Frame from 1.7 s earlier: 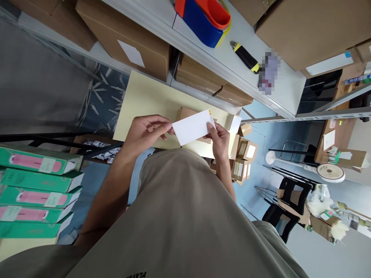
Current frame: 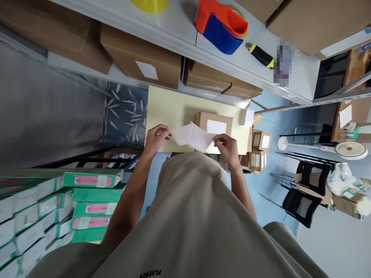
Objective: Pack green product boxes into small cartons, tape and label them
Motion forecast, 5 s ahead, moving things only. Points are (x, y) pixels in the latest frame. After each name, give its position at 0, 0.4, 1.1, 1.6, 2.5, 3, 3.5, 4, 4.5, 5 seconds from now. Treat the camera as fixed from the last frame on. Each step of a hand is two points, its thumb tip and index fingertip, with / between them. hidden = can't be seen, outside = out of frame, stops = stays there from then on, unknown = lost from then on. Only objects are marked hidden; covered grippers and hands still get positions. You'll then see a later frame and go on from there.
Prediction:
white shipping label: (201, 138) (218, 135) (202, 143) (211, 132) (227, 133) (233, 139) (234, 133) (225, 141) (224, 139) (226, 137)
label backing paper: (181, 135) (178, 135) (172, 134) (127, 106) hidden hidden hidden hidden hidden hidden
left hand: (170, 130)/(168, 132) (144, 116)/(141, 119) (174, 128)/(170, 128) (122, 92)/(120, 98) (226, 135)/(218, 135) (233, 141)/(224, 139) (221, 135)/(212, 132) (219, 137)/(210, 136) (222, 136)/(212, 134) (222, 135)/(212, 135)
right hand: (214, 139)/(213, 141) (219, 138)/(220, 142) (216, 144)/(217, 148) (222, 138)/(221, 142) (227, 142)/(223, 141) (239, 133)/(237, 134) (240, 144)/(237, 147) (239, 151)/(237, 153) (239, 150)/(237, 153) (239, 148)/(238, 150)

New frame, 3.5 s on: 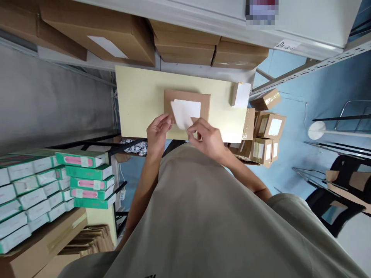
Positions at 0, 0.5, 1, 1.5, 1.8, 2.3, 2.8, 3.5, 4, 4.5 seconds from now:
white shipping label: (181, 115) (175, 127) (172, 124) (174, 121) (182, 117) (187, 109) stops
left hand: (171, 119)/(168, 115) (168, 121)/(165, 120) (170, 119)/(169, 118) (171, 118)/(168, 119) (169, 112)/(166, 113) (175, 105)/(174, 105) stops
right hand: (191, 131)/(189, 134) (187, 139)/(185, 143) (186, 139)/(184, 142) (183, 135)/(185, 139) (195, 114)/(199, 120) (197, 104)/(201, 112) stops

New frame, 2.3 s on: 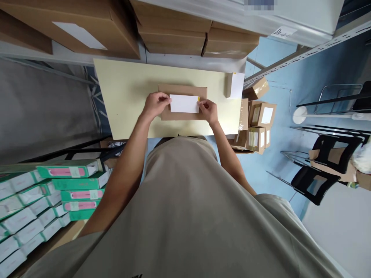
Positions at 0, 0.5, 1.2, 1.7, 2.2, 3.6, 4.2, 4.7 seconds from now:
right hand: (195, 98)/(198, 105) (195, 98)/(198, 105) (194, 99)/(198, 106) (194, 99)/(198, 105) (195, 100)/(198, 106) (196, 100)/(197, 105) (196, 101)/(197, 105) (189, 110)/(191, 99)

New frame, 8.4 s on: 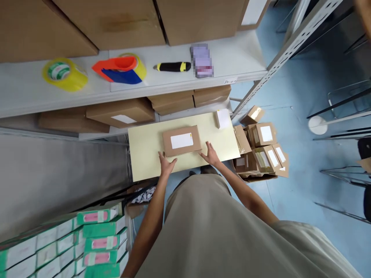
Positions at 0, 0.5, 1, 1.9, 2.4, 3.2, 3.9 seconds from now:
white shipping label: (182, 141) hidden hidden (310, 192) (294, 192) hidden hidden
small brown taped carton: (182, 141) (198, 161) (213, 170) (316, 204) (303, 202) (288, 187) (274, 179)
left hand: (179, 156)/(159, 149) (183, 166)/(174, 155) (201, 172)/(197, 163) (299, 203)/(289, 196) (286, 207)/(278, 203) (268, 191)/(267, 189) (255, 179)/(254, 178)
right hand: (198, 152)/(205, 141) (217, 161)/(219, 153) (227, 170)/(226, 166) (315, 208)/(308, 204) (299, 201)/(294, 199) (281, 185)/(282, 184) (268, 180)/(271, 178)

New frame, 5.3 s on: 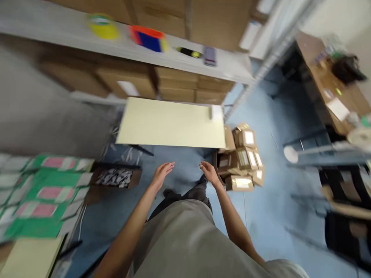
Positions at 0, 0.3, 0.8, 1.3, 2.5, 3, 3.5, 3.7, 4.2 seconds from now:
green product box: (32, 228) (32, 228) (32, 228) (21, 239) (31, 238) (111, 137) (157, 111) (154, 111) (145, 102)
left hand: (173, 161)/(172, 164) (64, 210)/(71, 211) (30, 230)/(17, 238) (42, 226)/(32, 234) (37, 248)/(31, 255) (111, 151)/(104, 148) (154, 122)/(147, 111) (145, 119)/(141, 105) (135, 78)/(132, 76)
right hand: (199, 163)/(199, 162) (115, 173)/(121, 168) (24, 210)/(37, 206) outside/(7, 203) (91, 209)/(106, 202) (122, 148)/(126, 147) (155, 103)/(172, 97) (162, 101)/(166, 96) (149, 114)/(155, 110)

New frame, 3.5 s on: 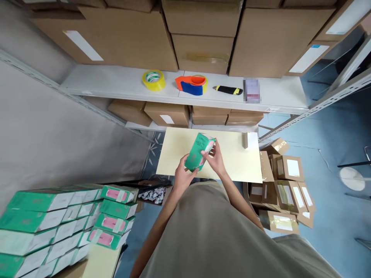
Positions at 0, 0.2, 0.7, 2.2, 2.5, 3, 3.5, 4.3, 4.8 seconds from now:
green product box: (199, 152) (196, 153) (190, 147) (191, 141) (189, 147) (189, 144) (190, 143) (196, 145) (197, 144)
left hand: (199, 168)/(191, 154) (190, 166)/(186, 150) (185, 132)/(181, 127) (184, 156)/(179, 148) (185, 164)/(185, 159) (187, 160)/(179, 155) (190, 160)/(181, 154) (182, 156)/(184, 158) (188, 159)/(187, 156)
right hand: (201, 151)/(213, 136) (206, 148)/(208, 138) (196, 165)/(198, 154) (188, 156)/(195, 144) (190, 161)/(191, 150) (189, 148)/(196, 134) (194, 145)/(201, 132) (202, 134)/(203, 125) (207, 128)/(203, 129)

